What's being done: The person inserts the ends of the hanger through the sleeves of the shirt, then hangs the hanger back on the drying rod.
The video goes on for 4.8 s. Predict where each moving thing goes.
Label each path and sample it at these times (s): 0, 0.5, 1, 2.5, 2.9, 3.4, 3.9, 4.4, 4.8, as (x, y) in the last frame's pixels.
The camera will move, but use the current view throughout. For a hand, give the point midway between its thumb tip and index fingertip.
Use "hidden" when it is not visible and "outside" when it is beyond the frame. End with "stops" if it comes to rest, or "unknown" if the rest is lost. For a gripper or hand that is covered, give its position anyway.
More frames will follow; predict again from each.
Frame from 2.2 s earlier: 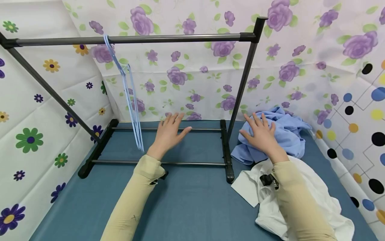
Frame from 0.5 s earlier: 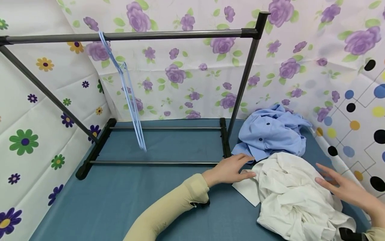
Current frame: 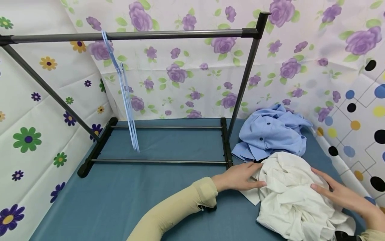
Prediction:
white shirt: (295, 197) (294, 197) (292, 198) (285, 187) (276, 175) (251, 156) (226, 142) (213, 137) (209, 145)
left hand: (260, 173) (263, 180) (261, 179) (256, 161) (245, 153) (225, 136) (201, 122) (187, 120) (186, 127)
right hand: (306, 175) (301, 176) (295, 178) (293, 158) (281, 147) (257, 130) (231, 116) (219, 116) (214, 124)

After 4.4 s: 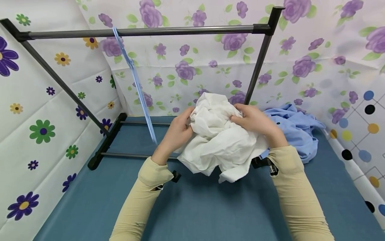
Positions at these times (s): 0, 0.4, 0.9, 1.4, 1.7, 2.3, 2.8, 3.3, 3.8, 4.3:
white shirt: (220, 136) (216, 144) (210, 153) (208, 158) (207, 161) (208, 161) (211, 161) (211, 161) (211, 162) (213, 159)
left hand: (194, 118) (193, 125) (189, 134) (185, 139) (182, 142) (185, 136) (206, 149) (209, 163) (207, 164) (202, 153)
right hand: (226, 114) (222, 122) (217, 129) (217, 136) (220, 139) (223, 139) (233, 137) (234, 158) (233, 160) (238, 150)

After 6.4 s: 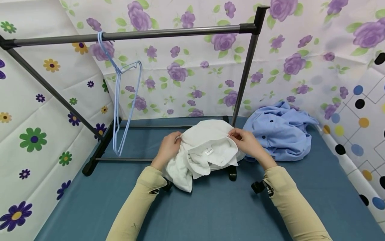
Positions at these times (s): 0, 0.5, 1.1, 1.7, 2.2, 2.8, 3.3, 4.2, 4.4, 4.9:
white shirt: (203, 151) (203, 151) (203, 152) (201, 152) (201, 153) (202, 151) (202, 146) (201, 133) (201, 129) (208, 135)
left hand: (181, 136) (180, 130) (192, 145) (194, 161) (190, 159) (180, 136) (176, 115) (168, 82) (164, 72) (169, 80)
right hand: (225, 136) (228, 133) (226, 141) (225, 148) (228, 149) (231, 133) (233, 113) (232, 94) (235, 88) (238, 89)

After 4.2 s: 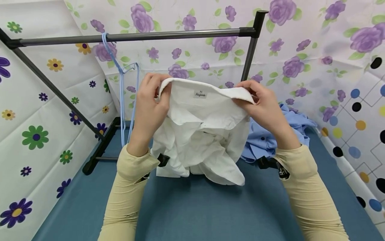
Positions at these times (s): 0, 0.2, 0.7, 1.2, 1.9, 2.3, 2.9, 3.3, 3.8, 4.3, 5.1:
white shirt: (202, 132) (202, 128) (208, 134) (212, 148) (211, 149) (212, 153) stops
left hand: (170, 82) (166, 72) (171, 80) (174, 105) (168, 107) (180, 113) (176, 109) (172, 102) (179, 109) (179, 108) (135, 85)
right hand: (232, 95) (235, 89) (238, 90) (236, 103) (234, 111) (230, 102) (230, 105) (227, 112) (228, 108) stops

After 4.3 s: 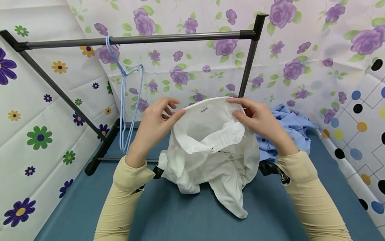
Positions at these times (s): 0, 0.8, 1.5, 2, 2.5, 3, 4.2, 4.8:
light blue wire hanger: (129, 96) (129, 96) (128, 97) (128, 95) (131, 92) (131, 86) (135, 89) (137, 97)
left hand: (180, 109) (137, 86) (126, 87) (122, 90) (122, 91) (120, 87) (116, 90) (113, 96)

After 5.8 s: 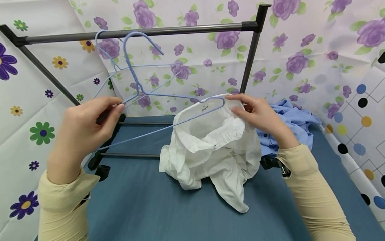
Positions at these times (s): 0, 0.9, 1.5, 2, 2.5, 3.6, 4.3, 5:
white shirt: (212, 149) (212, 149) (211, 148) (211, 147) (211, 146) (217, 149) (220, 149) (220, 149)
light blue wire hanger: (145, 114) (166, 120) (183, 117) (200, 119) (208, 116) (218, 119) stops
left hand: (122, 108) (148, 113) (163, 112) (179, 113) (187, 110) (200, 113) stops
right hand: (227, 105) (226, 105) (224, 102) (221, 96) (218, 93) (230, 105) (248, 116) (245, 117)

